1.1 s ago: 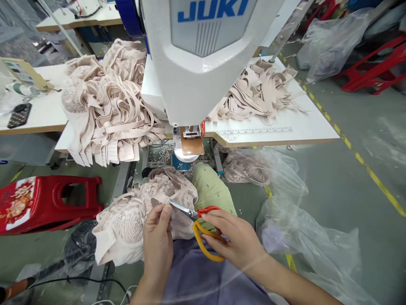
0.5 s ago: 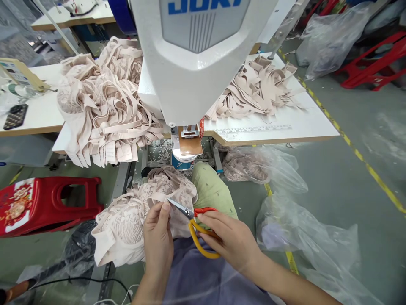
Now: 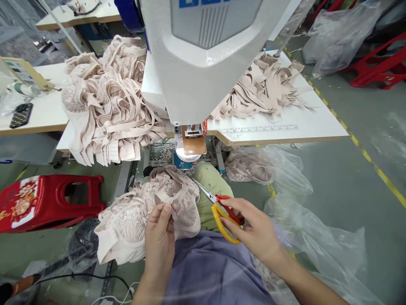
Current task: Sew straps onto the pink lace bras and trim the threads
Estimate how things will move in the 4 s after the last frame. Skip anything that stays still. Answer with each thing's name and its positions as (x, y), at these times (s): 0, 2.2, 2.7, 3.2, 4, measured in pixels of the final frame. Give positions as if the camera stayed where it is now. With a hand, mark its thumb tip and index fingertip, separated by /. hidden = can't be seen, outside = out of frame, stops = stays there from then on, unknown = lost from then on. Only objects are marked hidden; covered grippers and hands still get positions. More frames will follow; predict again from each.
red and yellow handled scissors: (221, 210) (278, 114) stops
pink lace bra: (180, 208) (223, 178) (237, 172) (226, 178) (219, 190)
pink lace bra: (126, 225) (126, 225) (126, 225) (126, 225) (129, 238)
left hand: (168, 206)/(168, 206) (204, 143)/(203, 149) (190, 136)/(189, 145) (190, 155)/(187, 156) (90, 237)/(95, 236)

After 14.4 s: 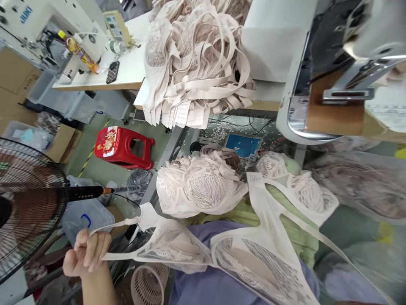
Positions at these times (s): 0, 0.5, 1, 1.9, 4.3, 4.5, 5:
pink lace bra: (213, 250) (242, 248) (245, 241) (255, 230) (249, 216) (239, 210) (243, 208)
small tool on red ribbon: hidden hidden hidden hidden (333, 169) (302, 183) (289, 185)
left hand: (66, 256)/(84, 245) (94, 290)/(133, 274) outside (195, 208)/(198, 210) (197, 202)/(198, 204) (200, 203)/(199, 207) (200, 206)/(200, 208)

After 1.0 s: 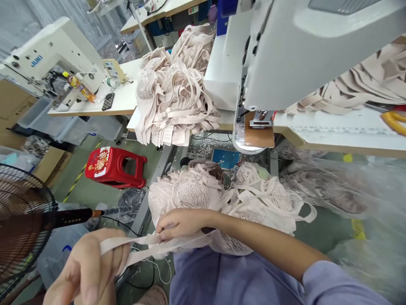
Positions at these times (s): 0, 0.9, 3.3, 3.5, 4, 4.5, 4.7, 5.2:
pink lace bra: (219, 233) (227, 224) (224, 215) (217, 211) (219, 208) (223, 206) (223, 204) (228, 204)
small tool on red ribbon: hidden hidden (282, 173) (254, 183) (244, 185) (250, 183) (251, 180) (253, 178)
left hand: outside/(71, 303) (181, 212)/(184, 215) (183, 207)/(185, 210) (186, 208)/(186, 213) (186, 211)/(187, 214) (187, 210)/(187, 214) stops
right hand: (162, 240)/(157, 244) (187, 208)/(183, 202) (296, 200)/(293, 196) (220, 221)/(215, 221) (197, 208)/(199, 226) (199, 208)/(207, 228) (199, 209)/(208, 227) (199, 209)/(208, 222)

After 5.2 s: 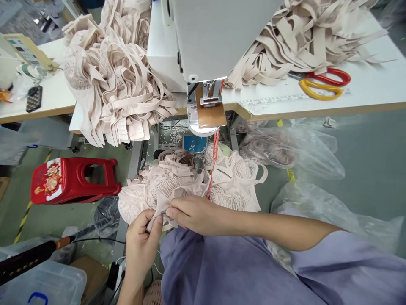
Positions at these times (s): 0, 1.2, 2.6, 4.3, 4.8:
pink lace bra: (197, 195) (181, 209) (191, 209) (194, 205) (211, 233)
small tool on red ribbon: (213, 163) (208, 166) (195, 166) hidden (233, 69)
right hand: (168, 211)/(179, 221) (173, 203)/(179, 215) (159, 214)/(160, 210) (203, 196)/(197, 181) (244, 250)/(230, 229)

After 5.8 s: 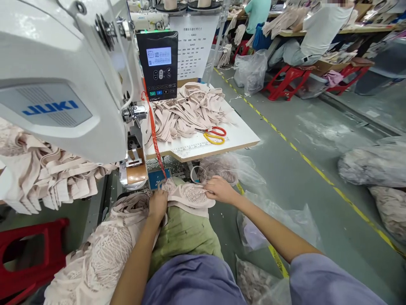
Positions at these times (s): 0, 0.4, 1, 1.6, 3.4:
pink lace bra: (187, 197) (177, 197) (175, 204) stops
pink lace bra: (101, 258) (101, 258) (105, 274) (102, 282) (116, 258)
left hand: (169, 195)/(168, 190) (169, 209)/(171, 198) outside/(59, 300) outside unknown
right hand: (207, 191)/(205, 192) (193, 204)/(189, 186) (129, 235)/(131, 223) (134, 229)/(136, 219) (159, 228)/(151, 225)

